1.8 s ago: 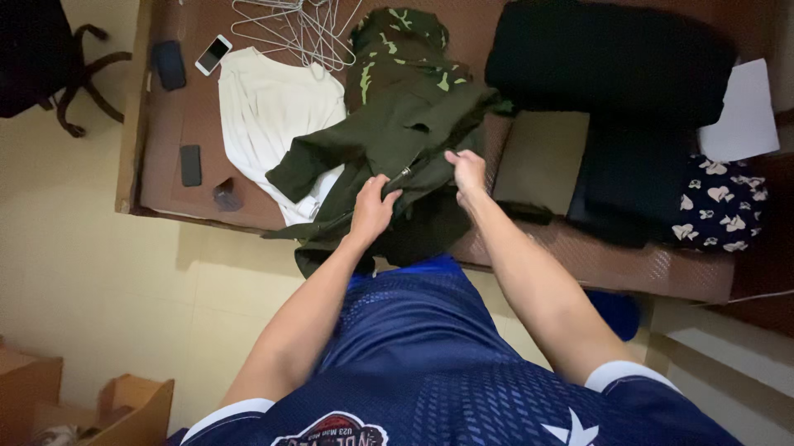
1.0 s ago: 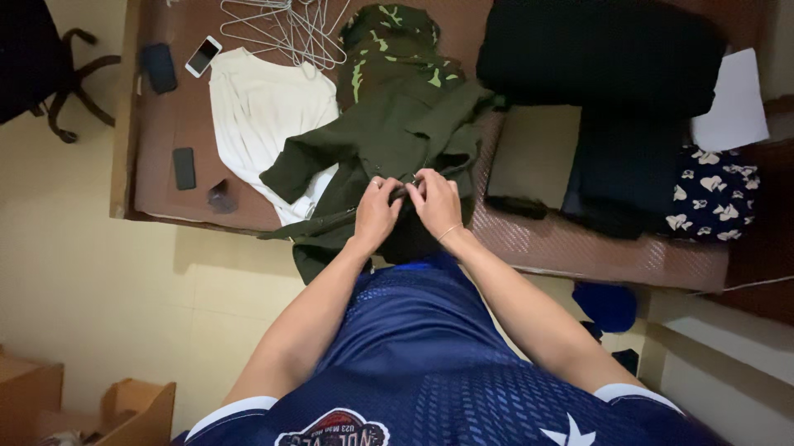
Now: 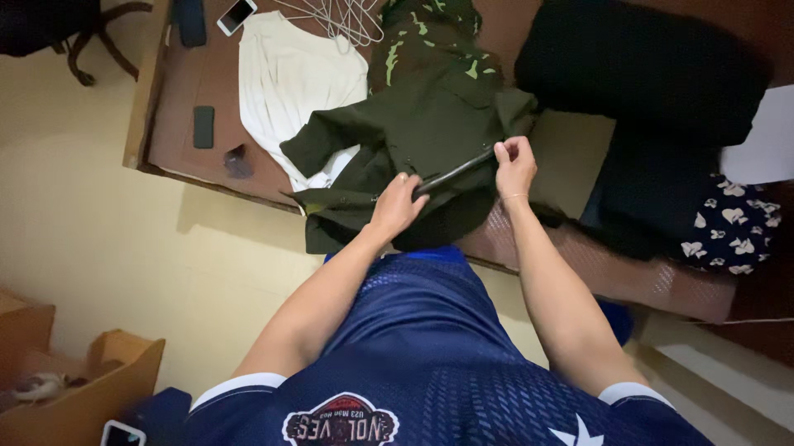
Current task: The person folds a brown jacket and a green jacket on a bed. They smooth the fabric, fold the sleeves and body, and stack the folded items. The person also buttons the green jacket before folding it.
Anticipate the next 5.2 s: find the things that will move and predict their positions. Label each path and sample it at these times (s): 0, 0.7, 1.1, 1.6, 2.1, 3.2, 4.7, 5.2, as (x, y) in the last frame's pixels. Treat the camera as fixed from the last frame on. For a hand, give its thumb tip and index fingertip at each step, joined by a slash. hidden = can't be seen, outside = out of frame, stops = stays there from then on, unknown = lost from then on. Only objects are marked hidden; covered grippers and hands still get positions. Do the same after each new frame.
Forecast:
dark green jacket: (419, 155) (408, 150) (410, 158) (403, 143) (408, 137) (445, 145) (375, 152) (399, 168)
left hand: (426, 199)/(420, 184) (314, 182)/(306, 184) (326, 154)/(324, 152) (350, 150)/(342, 134) (339, 126)/(325, 112) (475, 114)/(476, 99) (277, 61)/(280, 38) (355, 132)/(373, 67)
right hand: (498, 147)/(505, 150) (497, 164)/(501, 166) (483, 163)/(488, 166) (446, 147)/(452, 149) (457, 145)/(465, 149) (501, 162)/(529, 135) (505, 139)/(508, 139) (489, 154)/(482, 146)

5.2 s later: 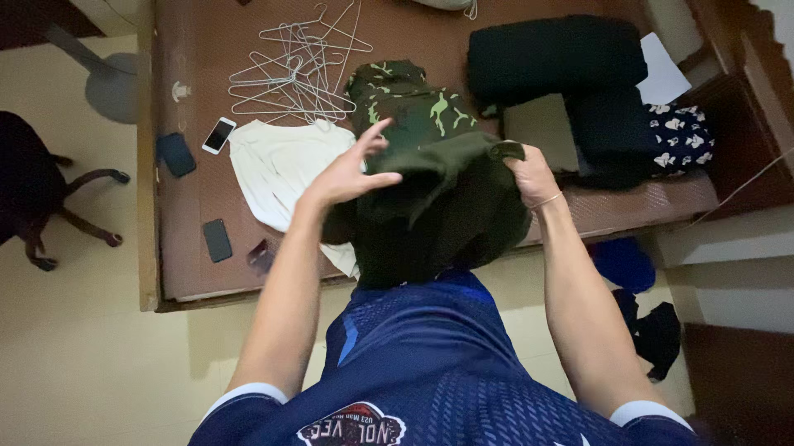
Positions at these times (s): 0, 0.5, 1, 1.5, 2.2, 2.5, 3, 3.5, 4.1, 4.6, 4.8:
dark green jacket: (428, 208) (443, 204) (425, 210) (433, 207) (426, 223) (429, 221) (431, 216) (441, 206) (445, 230) (437, 195) (432, 176)
left hand: (394, 185)/(386, 126) (424, 188)/(430, 161) (412, 153)/(415, 133) (413, 170)/(420, 150) (420, 183)/(418, 177) (395, 247)/(399, 192) (350, 178)/(340, 159) (332, 166)/(348, 146) (352, 196)/(352, 188) (352, 160)/(345, 160) (346, 119)/(337, 118)
right hand: (503, 159)/(493, 155) (500, 131)/(492, 139) (427, 180)/(443, 159) (479, 166)/(466, 166) (483, 186)/(478, 164) (499, 165)/(502, 161) (506, 191)/(526, 170) (569, 171)/(564, 159) (582, 176)/(581, 173) (551, 136)/(554, 128) (523, 91)/(532, 88)

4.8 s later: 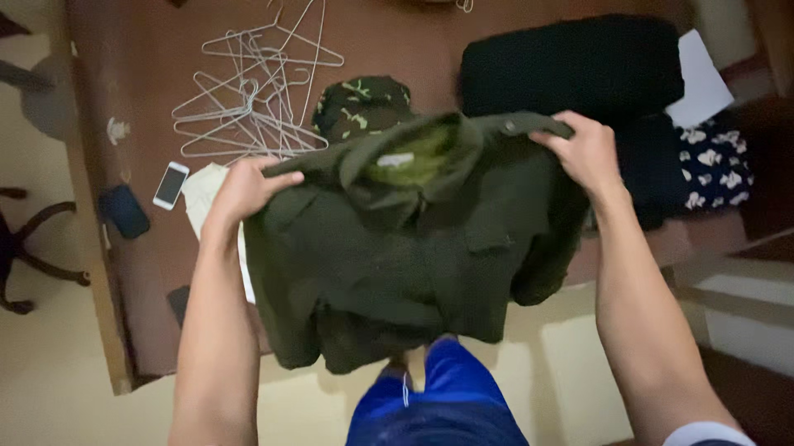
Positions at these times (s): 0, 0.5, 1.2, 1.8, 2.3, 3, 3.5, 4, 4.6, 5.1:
dark green jacket: (412, 254) (411, 212) (423, 227) (422, 245) (410, 225) (416, 245) (418, 240) (421, 247) (421, 242) (414, 254)
left hand: (298, 181)/(289, 173) (383, 205)/(370, 183) (363, 326)/(324, 318) (343, 350)/(349, 359) (363, 346)/(374, 361) (369, 386)/(381, 375) (361, 393)/(367, 380) (381, 394)/(385, 384) (409, 349)/(405, 345) (444, 309)/(436, 305)
right hand: (536, 136)/(549, 127) (449, 197)/(454, 171) (494, 304)/(521, 273) (532, 296)/(541, 298) (519, 309)/(507, 317) (544, 340)/(535, 334) (530, 348)/(529, 338) (537, 352)/(532, 346) (507, 336)/(514, 330) (495, 351)/(496, 347)

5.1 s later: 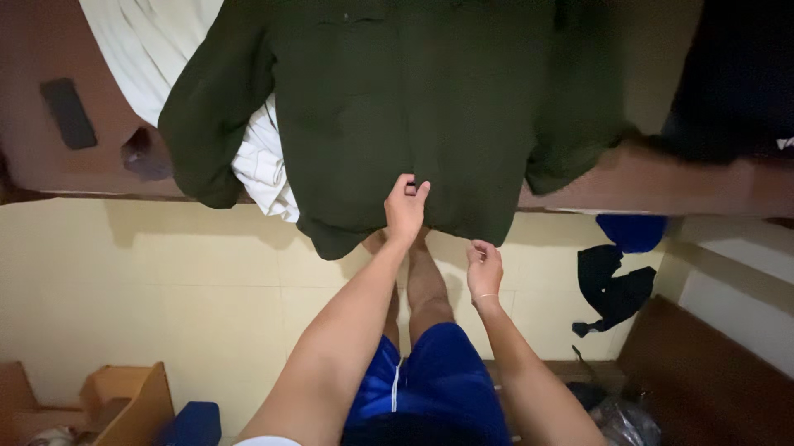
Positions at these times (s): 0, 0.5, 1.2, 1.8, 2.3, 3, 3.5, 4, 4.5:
dark green jacket: (403, 99) (405, 77) (399, 71) (401, 38) (400, 4) (403, 6) (393, 7) (389, 0) (392, 0)
left hand: (426, 185)/(416, 179) (451, 198)/(455, 168) (415, 195)/(414, 182) (391, 30)/(385, 14) outside outside outside outside outside
right hand: (473, 248)/(474, 244) (463, 187)/(457, 185) (444, 176)/(453, 172) (437, 20)/(450, 14) outside outside outside outside outside

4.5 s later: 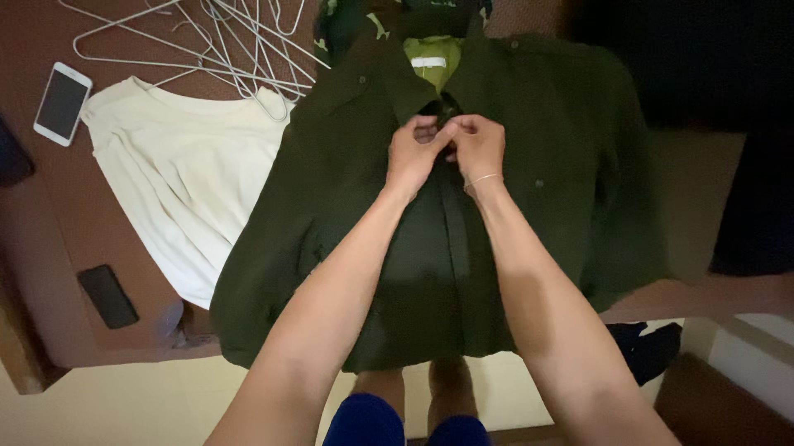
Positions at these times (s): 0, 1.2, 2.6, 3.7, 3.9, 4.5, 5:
left hand: (452, 128)/(437, 121) (436, 133)/(437, 118) (431, 117)/(432, 112) (453, 223)/(448, 214) (449, 220)/(445, 217) (442, 218)/(443, 215) (446, 227)/(443, 214)
right hand: (455, 124)/(450, 125) (454, 130)/(456, 135) (448, 131)/(454, 128) (461, 216)/(467, 217) (463, 218)/(465, 227) (463, 228)/(452, 229) (459, 228)/(452, 227)

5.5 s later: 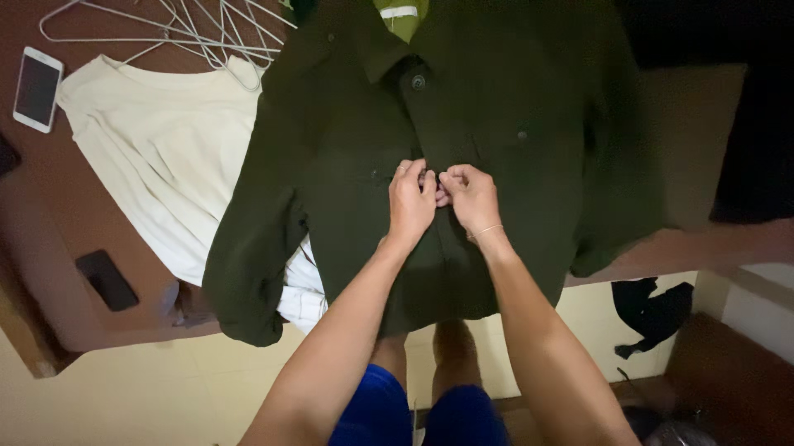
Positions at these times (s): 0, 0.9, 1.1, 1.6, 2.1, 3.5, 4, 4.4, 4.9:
dark green jacket: (437, 165) (435, 162) (433, 166) (432, 164) (430, 162) (425, 160) (431, 156) (419, 156) (419, 182)
left hand: (432, 172)/(427, 165) (423, 185)/(426, 200) (430, 236)/(434, 229) (435, 236)/(437, 232) (438, 235)/(437, 233) (436, 228)/(428, 231) (434, 222)/(423, 231) (439, 286)/(438, 270) (448, 283)/(442, 266)
right hand: (445, 174)/(442, 176) (434, 209)/(456, 193) (442, 244)/(458, 230) (459, 234)/(457, 234) (455, 241)/(457, 231) (439, 238)/(439, 249) (451, 235)/(462, 240) (444, 282)/(465, 263) (479, 267)/(480, 257)

